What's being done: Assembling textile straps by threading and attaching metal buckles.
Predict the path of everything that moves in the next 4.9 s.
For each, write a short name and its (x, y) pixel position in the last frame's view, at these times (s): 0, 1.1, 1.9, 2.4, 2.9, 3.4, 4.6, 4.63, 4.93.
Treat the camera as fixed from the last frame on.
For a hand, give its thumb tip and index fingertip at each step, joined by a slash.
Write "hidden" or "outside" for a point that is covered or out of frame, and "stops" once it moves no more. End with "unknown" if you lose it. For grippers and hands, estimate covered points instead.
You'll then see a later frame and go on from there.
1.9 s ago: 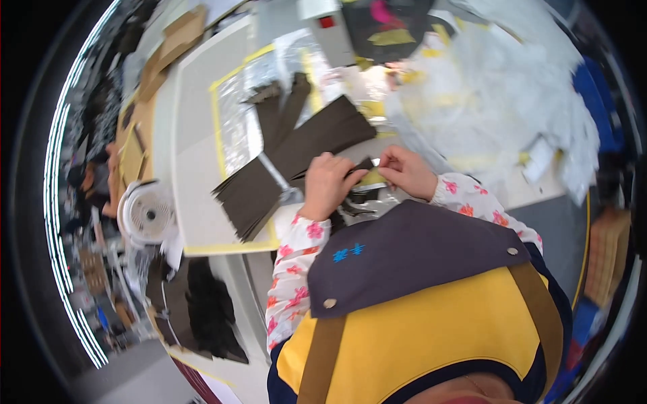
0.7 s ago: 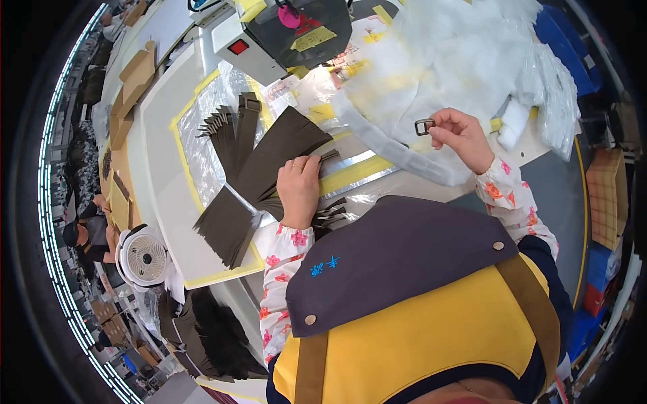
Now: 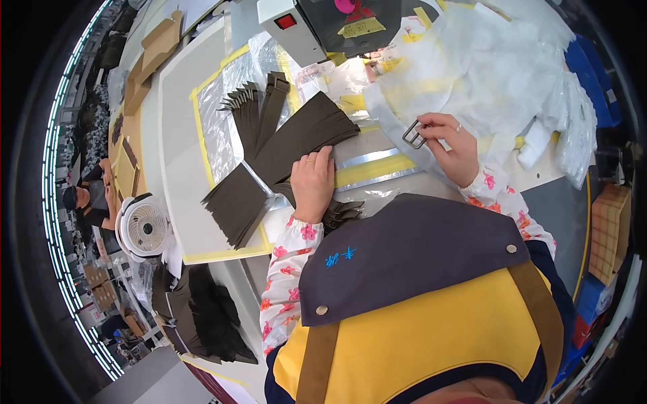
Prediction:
white wrapping sheet: (440, 101) (440, 101) (440, 101) (440, 101) (440, 101) (438, 107) (440, 125) (444, 119) (477, 98)
dark olive strap: (303, 162) (340, 154) (332, 163) (307, 178) (305, 175) (286, 194) hidden hidden hidden
metal slide buckle: (414, 134) (358, 153) (351, 153) (319, 171) (319, 173) hidden hidden hidden hidden
metal slide buckle: hidden hidden hidden hidden hidden hidden (418, 152) (420, 148) (458, 99)
metal slide buckle: hidden hidden hidden hidden hidden hidden (382, 121) (382, 120) (431, 87)
metal slide buckle: hidden hidden hidden hidden hidden hidden (431, 172) (434, 170) (469, 121)
left hand: (327, 161)/(329, 150) (345, 147)/(341, 151) (344, 157)/(343, 147) (310, 175)/(305, 173) (314, 172)/(308, 164) (332, 223)/(323, 220) (368, 141)/(375, 121) (362, 137)/(370, 118) (391, 101)/(403, 80)
right hand: (426, 137)/(424, 132) (364, 147)/(359, 138) (350, 151)/(344, 149) (327, 167)/(332, 165) (329, 173)/(329, 170) (431, 162)/(439, 150) (468, 78)/(470, 69) (469, 76)/(471, 68) (502, 41)/(503, 34)

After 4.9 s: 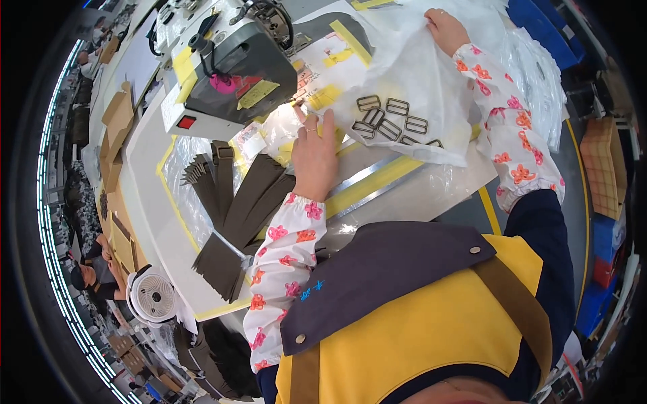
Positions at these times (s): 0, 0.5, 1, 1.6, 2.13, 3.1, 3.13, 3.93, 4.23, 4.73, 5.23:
white wrapping sheet: (414, 101) (384, 118) stops
dark olive strap: hidden (275, 196) (274, 207) (282, 210) (290, 216) (284, 217) (288, 221) hidden hidden hidden hidden
dark olive strap: hidden hidden hidden hidden hidden hidden hidden (298, 199) (292, 209) (292, 216) (281, 230)
metal slide buckle: hidden hidden (388, 109) (313, 188) (297, 210) (279, 227) (284, 228) hidden hidden hidden hidden
metal slide buckle: hidden hidden hidden (363, 126) (363, 126) (363, 126) (363, 126) (370, 108) (309, 197) (276, 223) (271, 235)
left hand: (325, 138)/(329, 114) (356, 211)/(360, 191) (289, 218)/(285, 204) (276, 206)/(276, 205) (289, 213)/(287, 206) (286, 233)/(280, 222) (290, 233)/(284, 223) (294, 209)/(296, 199) (286, 206)/(285, 202) (277, 207)/(279, 202) (279, 230)/(274, 230)
right hand: (429, 25)/(428, 17) (387, 143)/(387, 132) (397, 115)/(394, 108) (315, 181)/(309, 171) (296, 200)/(293, 196) (298, 213)/(299, 210) (305, 213)/(306, 210) (381, 97)/(376, 92) (335, 177)/(330, 177) (296, 203)/(292, 198) (295, 216)/(298, 212)

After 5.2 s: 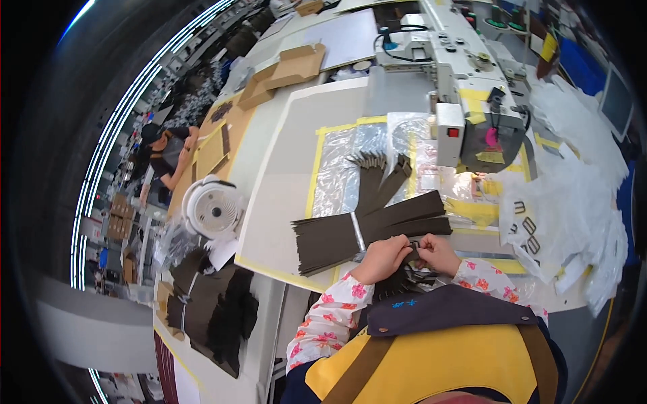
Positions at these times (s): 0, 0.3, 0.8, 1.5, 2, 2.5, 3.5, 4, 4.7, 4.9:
dark olive strap: (404, 250) (414, 257) (413, 259) (414, 251) (413, 269) hidden hidden hidden hidden hidden
dark olive strap: hidden hidden hidden hidden hidden (431, 229) (428, 235) (418, 243) (410, 248) (416, 242)
metal slide buckle: (514, 226) (514, 226) (514, 226) (514, 226) (514, 226) (519, 226) (439, 235) (425, 235) (419, 248) (426, 239)
left hand: (410, 248)/(405, 246) (416, 250)/(410, 247) (416, 255)/(410, 250) (425, 252)/(416, 249) (427, 271)/(420, 261) (436, 243)/(443, 229) (434, 224)/(432, 225) (422, 244)/(421, 239) (416, 247)/(413, 239) (429, 248)/(425, 237)
right hand: (418, 249)/(422, 248) (423, 255)/(428, 252) (420, 258)/(424, 256) (435, 250)/(437, 246) (477, 248)/(480, 245) (515, 229)/(518, 220) (440, 231)/(438, 230) (424, 234)/(425, 232) (424, 248)/(425, 245) (434, 242)/(440, 239)

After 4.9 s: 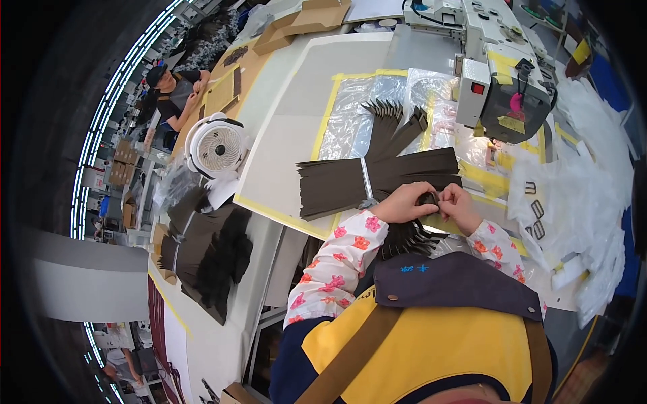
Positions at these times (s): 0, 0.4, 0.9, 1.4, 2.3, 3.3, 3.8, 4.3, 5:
dark olive strap: (422, 200) (406, 231) hidden hidden hidden hidden hidden hidden hidden
dark olive strap: hidden hidden (422, 191) (430, 193) (434, 199) (413, 205) (427, 215) (421, 230) hidden
metal slide buckle: (537, 208) (537, 208) (536, 203) (505, 204) (443, 202) (421, 201) hidden hidden hidden
metal slide buckle: (530, 188) (530, 188) (530, 188) (530, 188) (530, 188) (530, 188) (530, 188) (529, 183) (493, 193)
left hand: (434, 208)/(431, 196) (419, 235)/(408, 230) (424, 198)/(431, 189) (425, 205)/(433, 194) (434, 189)/(432, 191) (415, 203)/(411, 199) (425, 222)/(419, 215) (426, 201)/(431, 190) (423, 184)/(422, 180)
right hand: (439, 204)/(446, 201) (497, 218)/(500, 217) (538, 209)/(541, 202) (509, 201)/(504, 201) (443, 198)/(438, 198) (422, 208)/(427, 209) (472, 210)/(474, 209) (527, 189)/(528, 178) (498, 191)/(499, 187)

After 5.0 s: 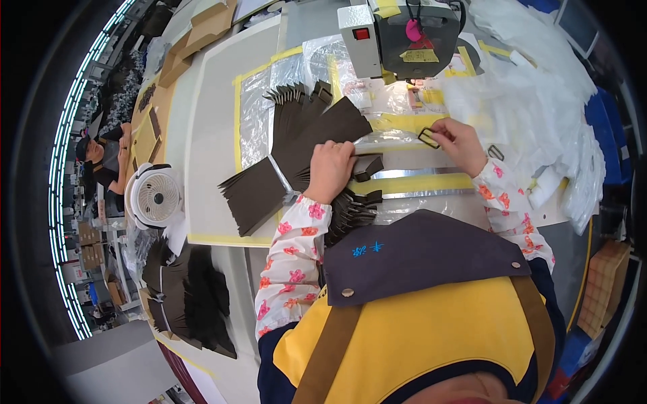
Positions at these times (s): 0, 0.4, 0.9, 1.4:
dark olive strap: (356, 157) (348, 158) (356, 169) (338, 171)
metal slide buckle: (430, 138) (368, 150) (358, 161) (342, 165)
left hand: (353, 155)/(349, 151) (342, 157)/(341, 154) (351, 165)/(351, 156) (338, 167)/(332, 166)
right hand: (435, 133)/(435, 128) (372, 147)/(370, 145) (358, 159)/(358, 157) (347, 172)/(352, 168)

